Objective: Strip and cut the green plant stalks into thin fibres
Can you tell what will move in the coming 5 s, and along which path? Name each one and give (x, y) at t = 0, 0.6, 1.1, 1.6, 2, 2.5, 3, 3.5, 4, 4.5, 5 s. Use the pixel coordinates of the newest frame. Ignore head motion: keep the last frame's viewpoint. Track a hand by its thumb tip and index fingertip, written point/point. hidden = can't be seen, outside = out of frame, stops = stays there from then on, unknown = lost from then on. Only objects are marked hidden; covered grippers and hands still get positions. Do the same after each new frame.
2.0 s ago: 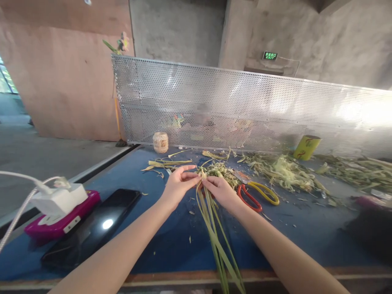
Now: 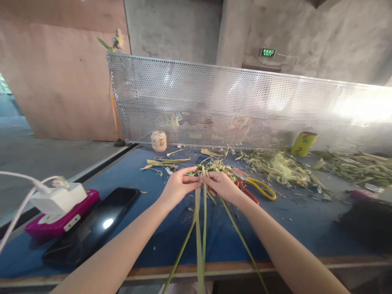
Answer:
bunch of long green leaf strips: (202, 227) (195, 224) (198, 223) (199, 223) (204, 222) (196, 223) (196, 224) (196, 224) (188, 224) (198, 222) (200, 218)
left hand: (203, 184)/(198, 167) (200, 177)/(195, 165) (202, 177)/(196, 164) (203, 182)/(196, 165) (200, 177)/(191, 165) (205, 182)/(194, 170) (202, 179)/(200, 171) (206, 181)/(203, 169) (206, 183)/(195, 167) (206, 182)/(194, 166) (205, 178)/(196, 165)
right hand: (201, 178)/(209, 188) (198, 183)/(203, 193) (197, 183)/(203, 193) (199, 188)/(204, 196) (204, 180)/(207, 182) (200, 185)/(204, 183) (199, 182)/(201, 178) (201, 176)/(206, 172) (202, 181)/(209, 180) (207, 181)/(209, 183) (251, 191)/(258, 186)

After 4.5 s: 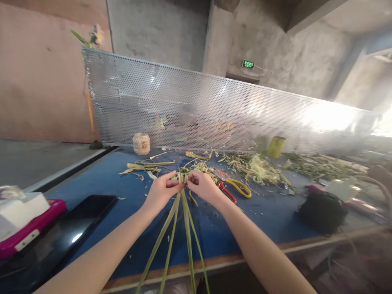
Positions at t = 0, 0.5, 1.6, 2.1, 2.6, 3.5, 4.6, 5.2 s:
bunch of long green leaf strips: (179, 225) (180, 221) (181, 222) (181, 222) (188, 215) (200, 217) (197, 224) (189, 211)
scissors with red and yellow handles: (230, 186) (230, 186) (232, 176) (251, 175) (211, 204) (194, 203) (190, 202) (206, 196)
left hand: (187, 185)/(177, 170) (187, 181)/(179, 169) (185, 181)/(180, 169) (184, 180)/(181, 172) (182, 179)/(180, 171) (183, 178)/(180, 166) (185, 177)/(180, 163) (181, 175)/(176, 165)
right hand: (189, 184)/(191, 186) (230, 192)/(237, 186) (239, 179)/(241, 173) (243, 175)/(257, 180) (211, 213)/(220, 201) (188, 219)/(207, 201) (180, 214)/(199, 204) (200, 201)/(216, 201)

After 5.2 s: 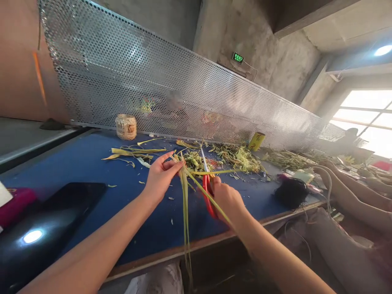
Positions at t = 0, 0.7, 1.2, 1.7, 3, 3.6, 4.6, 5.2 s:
bunch of long green leaf strips: (191, 196) (185, 204) (180, 193) (180, 192) (185, 196) (192, 193) (194, 198) (194, 196)
scissors with red and yellow handles: (208, 181) (230, 184) stops
left hand: (184, 162)/(174, 151) (182, 171)/(174, 163) (176, 168)/(169, 160) (176, 168)/(168, 159) (180, 162)/(168, 153) (174, 156)/(170, 151) (175, 155)/(165, 143) (178, 159)/(171, 149)
right hand: (200, 186)/(213, 187) (186, 152)/(183, 153) (168, 148)/(168, 144) unknown

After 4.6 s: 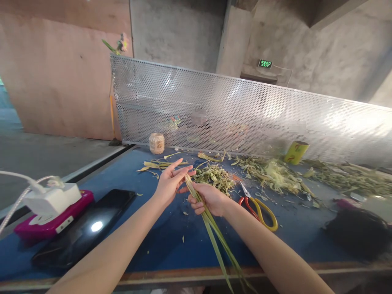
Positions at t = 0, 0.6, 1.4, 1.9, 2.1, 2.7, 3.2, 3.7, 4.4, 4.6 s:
bunch of long green leaf strips: (207, 216) (208, 214) (195, 203) (212, 173) (225, 163) (228, 162) (233, 159) (219, 163) (218, 166) (218, 166)
left hand: (189, 170)/(183, 157) (192, 174)/(188, 163) (173, 165)/(170, 161) (198, 181)/(192, 168) (208, 200)/(208, 181) (206, 205)/(206, 181) (207, 202)/(199, 174) (204, 186)/(197, 168) (206, 196)/(209, 185) (207, 197)/(211, 186)
right hand: (191, 182)/(183, 190) (191, 179)/(191, 189) (184, 194)/(181, 199) (208, 166)/(211, 167) (222, 160)/(225, 161) (225, 158)/(228, 159) (229, 157)/(233, 157) (216, 160)/(216, 166) (216, 165)/(214, 174) (216, 166)/(213, 174)

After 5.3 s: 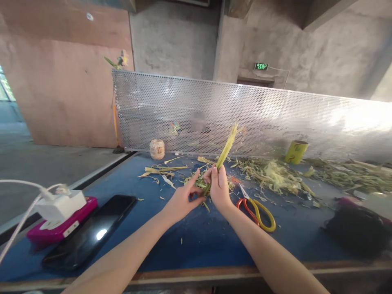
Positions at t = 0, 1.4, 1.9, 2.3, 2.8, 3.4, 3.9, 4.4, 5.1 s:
bunch of long green leaf strips: (219, 163) (227, 174) (230, 189) (227, 194) (205, 161) (199, 162) (199, 163) (202, 163) (204, 163)
left hand: (205, 198)/(199, 169) (196, 187)/(196, 167) (198, 191)/(200, 174) (194, 190)/(197, 173) (181, 177)/(177, 163) (176, 176)/(174, 163) (175, 177)/(174, 165) (178, 178)/(175, 164) (180, 178)/(177, 164)
right hand: (215, 167)/(212, 173) (220, 175)/(218, 182) (224, 191)/(225, 196) (263, 248)/(256, 244) (296, 250)/(290, 247) (209, 223)/(201, 221) (185, 209)/(176, 203) (185, 209)/(175, 204) (190, 202)/(187, 189)

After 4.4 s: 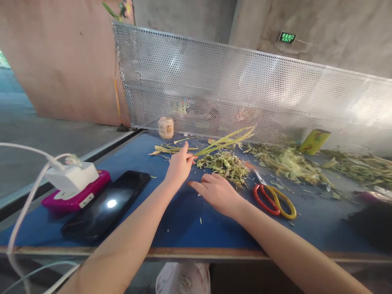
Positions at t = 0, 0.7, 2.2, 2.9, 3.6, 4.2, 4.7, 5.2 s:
bunch of long green leaf strips: (219, 143) (222, 143) (231, 141) (235, 151) (243, 152) (253, 165) (255, 174) (257, 180)
left hand: (193, 157)/(189, 142) (194, 158)/(191, 142) (208, 166)/(201, 152) (206, 169)/(204, 154) (208, 168)/(204, 151) (210, 170)/(204, 144) (213, 170)/(209, 144) (215, 172)/(216, 148)
right hand: (202, 189)/(190, 184) (207, 182)/(203, 169) (214, 173)/(214, 168) (213, 176)/(210, 174) (225, 167)/(224, 164) (224, 159)/(220, 155) (224, 161)/(221, 159) (223, 161)/(221, 160)

